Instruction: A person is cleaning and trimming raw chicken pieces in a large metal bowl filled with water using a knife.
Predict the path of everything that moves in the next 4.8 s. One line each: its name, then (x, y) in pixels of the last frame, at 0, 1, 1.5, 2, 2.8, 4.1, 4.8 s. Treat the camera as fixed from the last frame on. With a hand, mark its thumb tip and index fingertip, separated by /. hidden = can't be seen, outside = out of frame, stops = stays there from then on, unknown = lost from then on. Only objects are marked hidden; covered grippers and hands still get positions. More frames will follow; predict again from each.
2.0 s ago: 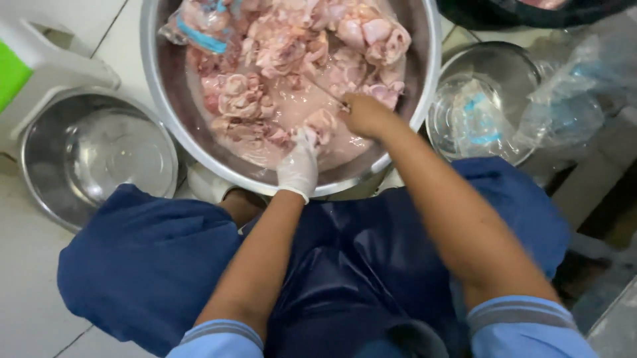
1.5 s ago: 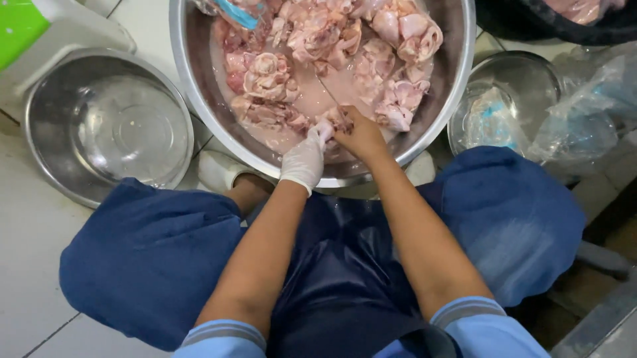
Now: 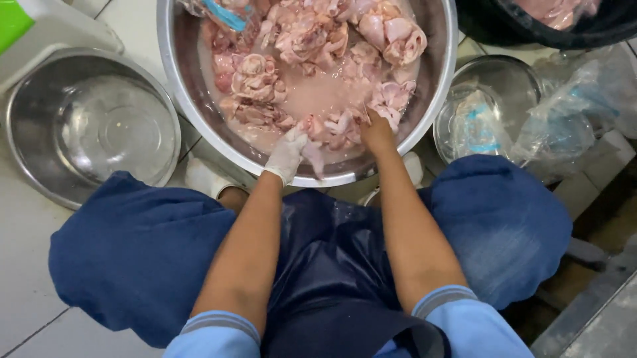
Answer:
steel kitchen knife: (367, 116) (358, 115) (356, 135) (338, 158) (337, 167) (336, 163) (327, 162)
raw chicken wing: (313, 152) (326, 119) (330, 141) (306, 145) (315, 145) (323, 151) (309, 144)
clump of raw chicken pieces: (340, 127) hidden hidden (356, 131) stops
left hand: (309, 136)/(309, 122) (321, 118)/(314, 98) (332, 146)/(334, 130) (312, 152)/(310, 136) (311, 147)/(320, 125) (315, 159)/(321, 146) (303, 152)/(308, 138)
right hand: (364, 123)/(366, 111) (335, 133)/(344, 138) (335, 139)/(336, 148) (342, 162)/(326, 144) (340, 156)/(324, 136) (335, 158)/(328, 145) (329, 164)/(319, 143)

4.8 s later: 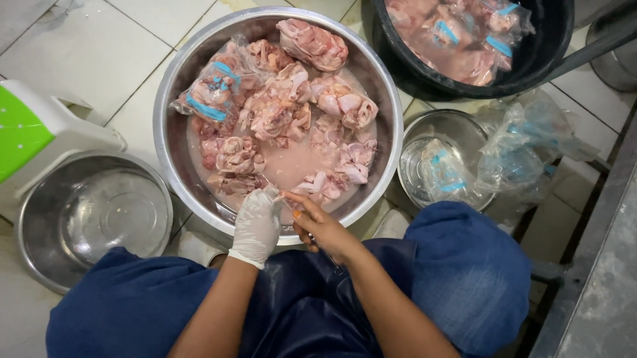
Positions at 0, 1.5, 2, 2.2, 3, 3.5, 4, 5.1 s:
steel kitchen knife: (294, 213) (294, 203) (297, 215) (297, 216) (295, 218) (293, 210) (319, 208) (315, 198)
raw chicken wing: (280, 200) (284, 203) (281, 203) (280, 202) (278, 201) (280, 200) (300, 200) (295, 193)
left hand: (278, 208)/(281, 195) (282, 215)/(286, 201) (275, 215)/(286, 197) (276, 210)/(283, 198) (274, 212)/(280, 196) (276, 209)/(281, 191) (296, 205)/(294, 202) (297, 196)/(302, 195)
right hand: (294, 214)/(286, 197) (293, 209)/(290, 198) (294, 211)/(286, 197) (293, 212)/(283, 197) (292, 211)/(283, 197) (292, 208)/(286, 196) (314, 194)/(313, 185) (313, 187)/(308, 176)

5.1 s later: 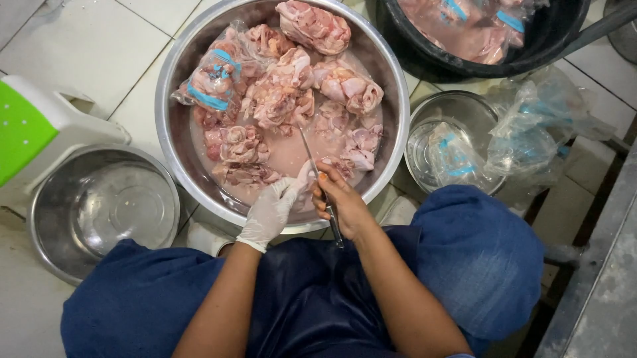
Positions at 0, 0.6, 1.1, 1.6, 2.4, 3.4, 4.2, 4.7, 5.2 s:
steel kitchen knife: (321, 188) (320, 190) (327, 180) (324, 191) (324, 181) (336, 185) (349, 190) stops
raw chicken wing: (302, 184) (301, 186) (302, 182) (277, 178) (276, 177) (144, 202) (112, 236) stops
clump of raw chicken pieces: (336, 167) (336, 167) (336, 167) (336, 167) (336, 167) (336, 167) (336, 167) (331, 180) (326, 180)
left hand: (303, 187)/(309, 185) (293, 187)/(298, 194) (297, 188)/(302, 185) (273, 173)/(269, 175) (251, 200)/(274, 166) (153, 191)/(131, 202) (322, 193)/(303, 166) (326, 179)/(309, 179) (319, 174)/(307, 182)
right hand: (320, 178)/(314, 166) (320, 179)/(312, 170) (329, 171)/(323, 165) (323, 179)/(315, 169) (327, 173)/(317, 160) (336, 167)/(338, 174) (351, 173)/(348, 169) (349, 170)/(346, 164) (349, 169)/(346, 161)

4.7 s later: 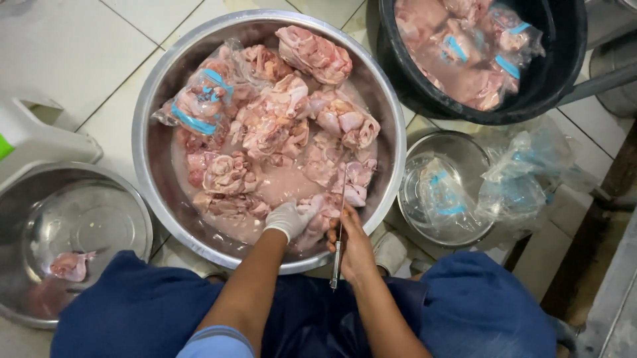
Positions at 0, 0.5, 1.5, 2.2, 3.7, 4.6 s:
steel kitchen knife: (339, 226) (341, 226) (341, 225) (364, 223) (328, 199) (324, 202)
clump of raw chicken pieces: (320, 212) (315, 212) (315, 213) (311, 198) (323, 211) (319, 213)
left hand: (315, 211)/(297, 208) (309, 207)/(295, 211) (319, 235)/(302, 199) (300, 197)/(286, 196) (318, 214)/(313, 219) (317, 216)/(312, 210)
right hand: (342, 211)/(339, 202) (343, 210)/(340, 199) (344, 207)/(340, 201) (369, 205)/(365, 196) (316, 222)/(332, 203) (310, 224)/(331, 200)

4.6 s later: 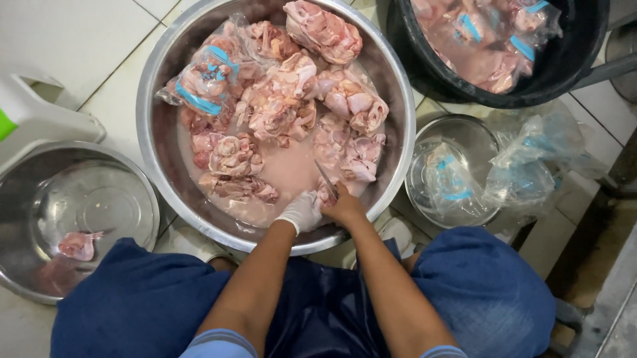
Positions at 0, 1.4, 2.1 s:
steel kitchen knife: (330, 186) (371, 199) (367, 200)
left hand: (324, 200)/(318, 194) (327, 188)/(305, 184) (301, 192)/(304, 193)
right hand: (316, 207)/(337, 184) (354, 191)/(354, 186) (353, 189)/(352, 185)

